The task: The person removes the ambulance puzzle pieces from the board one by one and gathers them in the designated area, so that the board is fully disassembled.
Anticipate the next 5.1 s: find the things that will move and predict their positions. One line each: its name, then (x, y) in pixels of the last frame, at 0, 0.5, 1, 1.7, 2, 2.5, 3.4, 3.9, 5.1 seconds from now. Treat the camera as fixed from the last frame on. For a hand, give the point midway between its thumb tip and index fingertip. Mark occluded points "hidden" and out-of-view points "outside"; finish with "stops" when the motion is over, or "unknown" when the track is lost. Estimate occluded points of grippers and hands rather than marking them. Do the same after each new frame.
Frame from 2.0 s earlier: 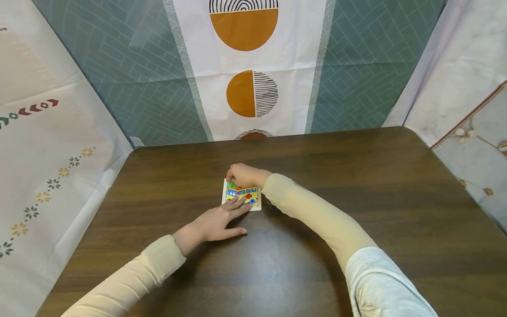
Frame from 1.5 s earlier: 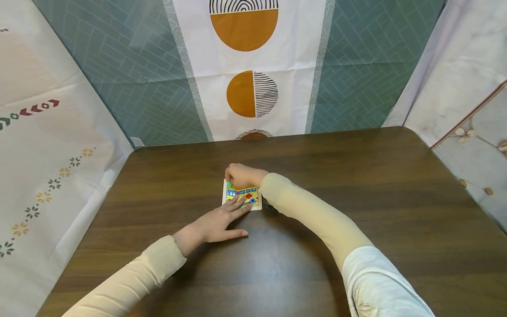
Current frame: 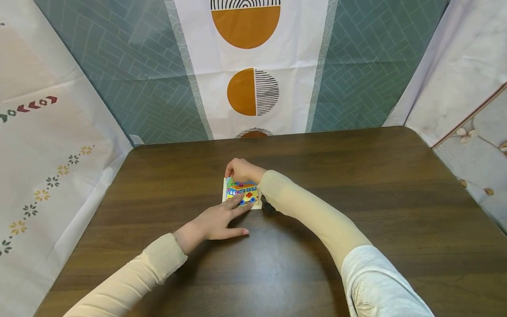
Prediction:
green jigsaw piece: (230, 182) (229, 183) (230, 182) (248, 173) (258, 170) (276, 170) (286, 177) stops
right hand: (228, 180) (227, 182) (230, 179) (247, 170) (256, 167) (274, 166) (285, 173) (285, 173) (257, 167)

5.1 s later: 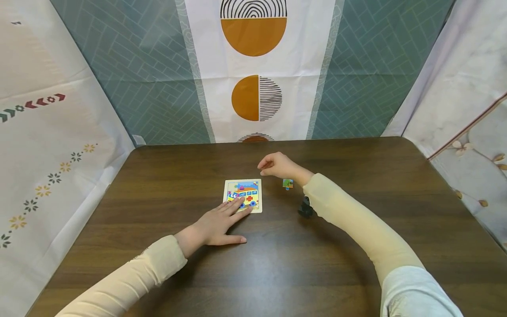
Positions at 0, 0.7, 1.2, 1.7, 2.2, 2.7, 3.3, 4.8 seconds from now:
right hand: (258, 171) (238, 183) (233, 185) (233, 185) (232, 185) (233, 184) (237, 183) (238, 180)

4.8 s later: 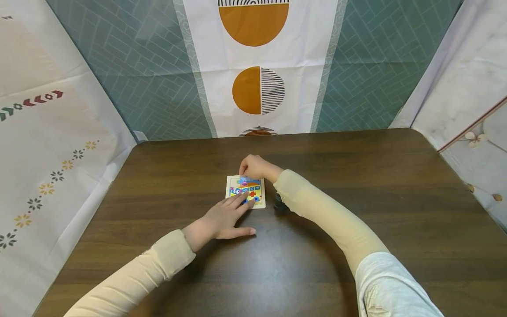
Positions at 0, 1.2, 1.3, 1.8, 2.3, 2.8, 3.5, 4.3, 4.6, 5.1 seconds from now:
blue jigsaw piece with red spot: (243, 181) (243, 180) (243, 180) (243, 180) (245, 179) (249, 179) (258, 178) (280, 176) (290, 174) (305, 173)
right hand: (240, 175) (244, 177) (244, 177) (240, 179) (243, 177) (248, 178) (256, 176) (278, 172) (288, 171) (304, 170)

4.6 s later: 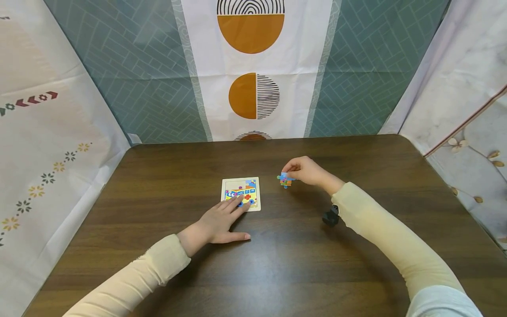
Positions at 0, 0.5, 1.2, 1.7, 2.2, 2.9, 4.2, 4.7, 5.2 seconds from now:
blue jigsaw piece with red spot: (284, 177) (299, 177) (307, 180) stops
right hand: (283, 175) (299, 173) (306, 176) (304, 176) (304, 177) (294, 171) (260, 180) (255, 183) (254, 183)

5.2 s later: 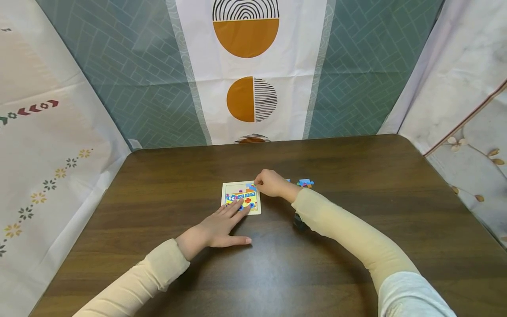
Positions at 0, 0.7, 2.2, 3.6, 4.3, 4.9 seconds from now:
blue and orange corner jigsaw piece: (250, 188) (250, 188) (250, 186) (280, 168) (315, 170) (330, 178)
right hand: (253, 185) (254, 186) (249, 183) (281, 164) (315, 166) (331, 174)

